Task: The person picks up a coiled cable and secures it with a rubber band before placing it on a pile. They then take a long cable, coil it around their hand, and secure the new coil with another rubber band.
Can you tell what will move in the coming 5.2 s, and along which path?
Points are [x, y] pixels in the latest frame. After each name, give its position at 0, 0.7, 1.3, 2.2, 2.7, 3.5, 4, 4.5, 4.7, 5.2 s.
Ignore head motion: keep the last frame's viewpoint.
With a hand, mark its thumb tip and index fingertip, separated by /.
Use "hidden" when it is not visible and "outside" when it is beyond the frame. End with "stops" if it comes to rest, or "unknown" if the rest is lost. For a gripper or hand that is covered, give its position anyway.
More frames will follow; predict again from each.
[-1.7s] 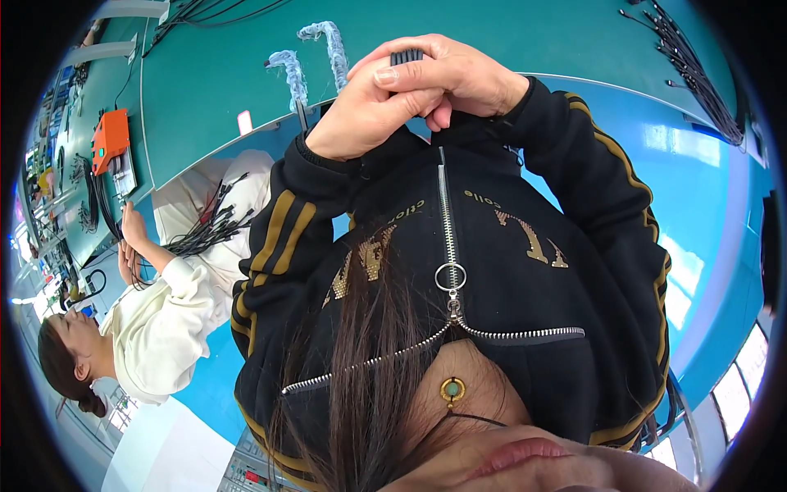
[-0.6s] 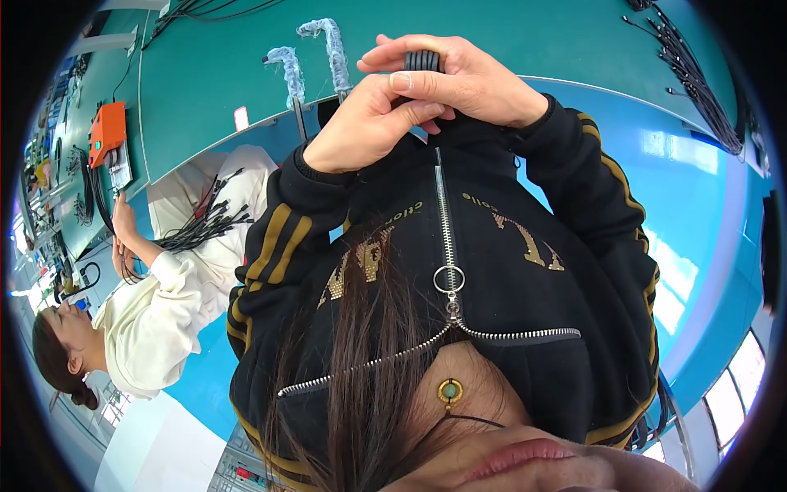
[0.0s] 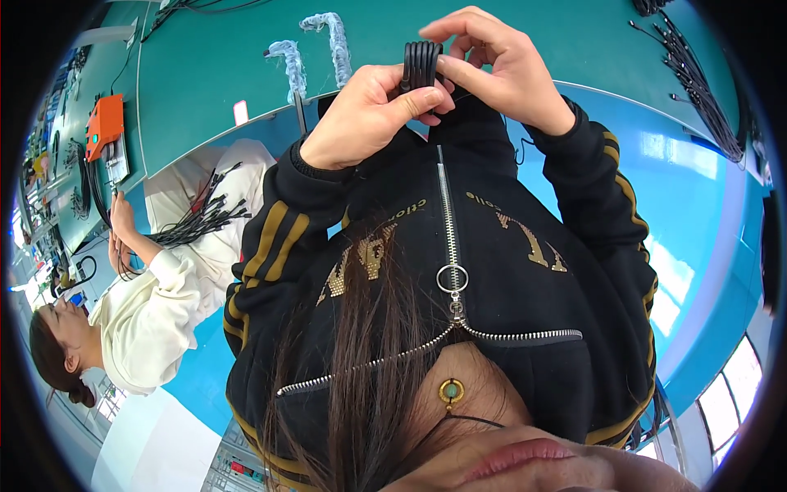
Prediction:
left hand: [440, 93]/[450, 96] [438, 89]/[451, 91] [432, 91]/[447, 89] [441, 96]/[449, 96] [439, 93]/[448, 94] [438, 100]/[449, 105] [437, 93]/[445, 104] [439, 102]/[446, 106] [439, 109]/[446, 111] [440, 112]/[441, 113]
right hand: [442, 59]/[423, 32] [433, 47]/[404, 29] [417, 64]/[389, 44] [402, 72]/[385, 62] [400, 72]/[389, 61] [438, 59]/[398, 36] [436, 56]/[398, 42] [389, 66]/[369, 63] [388, 71]/[371, 71] [392, 66]/[376, 67]

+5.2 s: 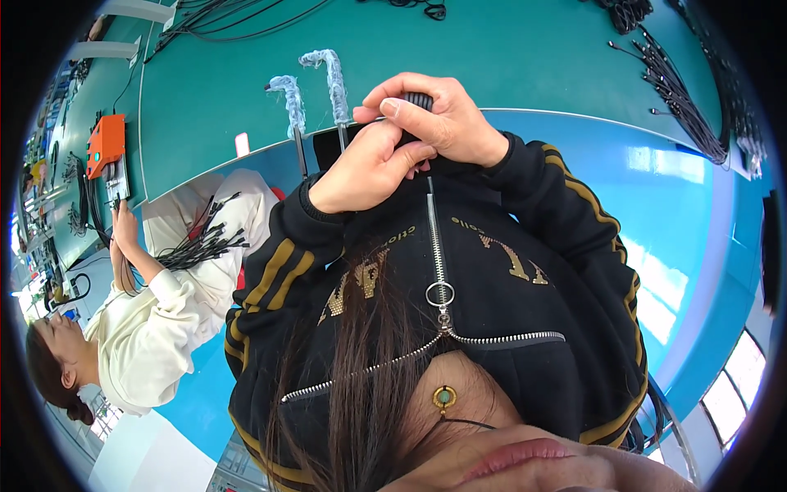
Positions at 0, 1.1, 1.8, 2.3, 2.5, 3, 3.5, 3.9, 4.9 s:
black coiled cable: [417, 103] [354, 64] [358, 70] [401, 98] [411, 101] [386, 93] [401, 94] [397, 98] [413, 93]
black rubber band: hidden [411, 76] [402, 96] [402, 103] [402, 105] [383, 102] [399, 98] [396, 98] [413, 92]
left hand: [429, 147]/[430, 148] [379, 78]/[393, 82] [385, 90]/[395, 99] [411, 118]/[410, 125] [421, 129]/[420, 136] [401, 115]/[403, 133] [373, 102]/[392, 103] [380, 106]/[404, 107] [406, 133]/[416, 104]
right hand: [385, 106]/[370, 106] [427, 71]/[426, 73] [423, 90]/[413, 103] [443, 84]/[384, 56] [428, 100]/[372, 74] [407, 78]/[389, 65] [404, 78]/[395, 72] [398, 83]/[390, 78] [404, 69]/[401, 68]

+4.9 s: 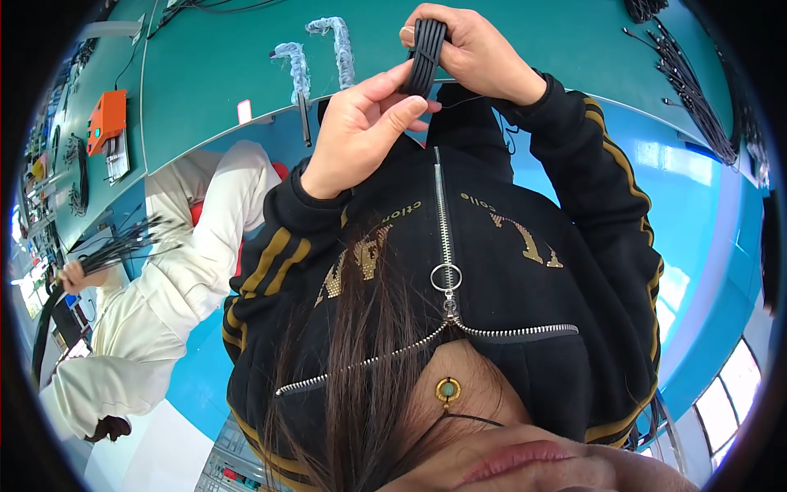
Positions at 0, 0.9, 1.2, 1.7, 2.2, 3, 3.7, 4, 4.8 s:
black coiled cable: [424, 57] outside [676, 27] [652, 3] [655, 3] hidden hidden hidden hidden
left hand: [416, 95]/[427, 67] [412, 77]/[409, 50] [362, 84]/[369, 75] [370, 79]/[374, 74] [371, 87]/[375, 83] [346, 104]/[350, 92] unknown
right hand: [415, 32]/[413, 32] [522, 5]/outside [659, 19]/[675, 29] [647, 5]/[663, 13] [648, 4]/[662, 9] outside unknown

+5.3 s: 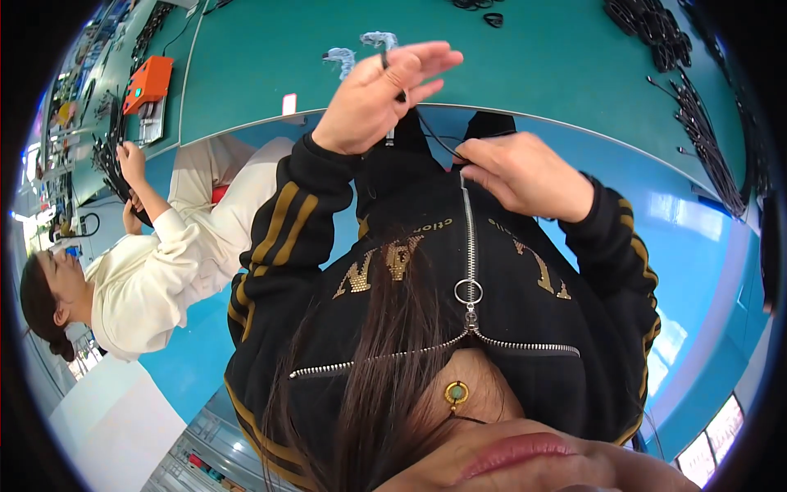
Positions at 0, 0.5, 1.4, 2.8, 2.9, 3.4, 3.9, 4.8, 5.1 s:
long black cable: [412, 108] [394, 97] [398, 90] [402, 117] [384, 105] [410, 85] [426, 95] [468, 85] [456, 82]
left hand: [409, 52]/[448, 53] [404, 49]/[463, 62] [381, 40]/[425, 30] [408, 92]/[460, 98] [384, 65]/[447, 67] [417, 65]/[441, 54] [442, 101]/[466, 118] [416, 79]/[425, 70] [459, 117]/[466, 115]
right hand: [473, 160]/[462, 149] [457, 154]/[452, 141] [458, 184]/[457, 175] [458, 93]/[447, 90] [470, 112]/[454, 105] [480, 115]/[462, 101] [450, 80]/[424, 69] [452, 67]/[446, 66] [430, 85]/[412, 80]

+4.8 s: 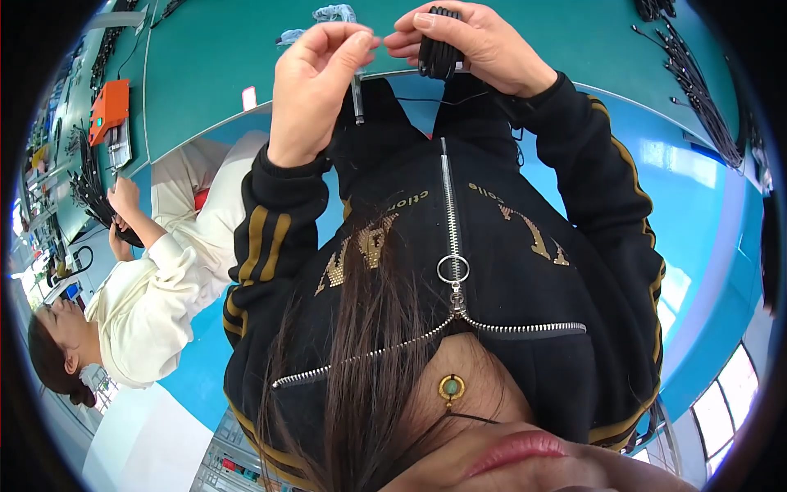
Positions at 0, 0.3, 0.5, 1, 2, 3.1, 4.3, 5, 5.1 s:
long black cable: [439, 47] [424, 46] [431, 51] [419, 57] outside outside outside [445, 29] [438, 22]
black rubber band: outside outside outside outside hidden outside outside [446, 38] [443, 31]
left hand: [379, 48]/[388, 37] [433, 83]/[441, 79] [444, 88]/[456, 87] [433, 84]/[447, 97] outside outside [413, 8]/[415, 29] [449, 47]/[445, 57] [442, 47]/[446, 60]
right hand: [418, 30]/[411, 30] [396, 53]/[375, 50] [406, 62]/[385, 57] [411, 62]/[392, 56] outside outside outside [451, 45]/[414, 3] [449, 38]/[422, 25]

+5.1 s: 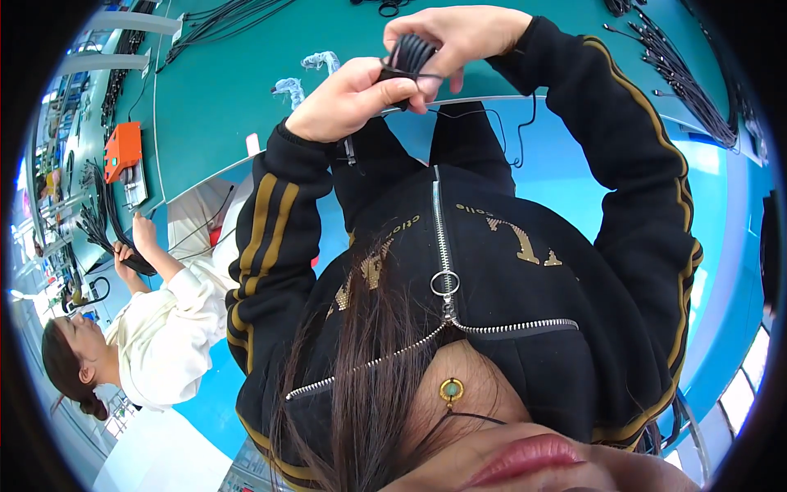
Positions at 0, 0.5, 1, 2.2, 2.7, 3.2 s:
long black cable: [407, 64] [379, 49] [404, 48] [399, 42] [394, 44] outside
black rubber band: [408, 74] [378, 54] [402, 46] [399, 43] hidden hidden
left hand: [413, 87]/[420, 98] [390, 60]/[407, 77] [390, 54]/[411, 59] [419, 70]/[388, 44] [418, 71]/[387, 33] [395, 106]/[374, 73]
right hand: [416, 79]/[395, 68] [416, 28]/[401, 22] [416, 33]/[407, 32] [400, 28]/[398, 36] [395, 50]/[389, 49] outside

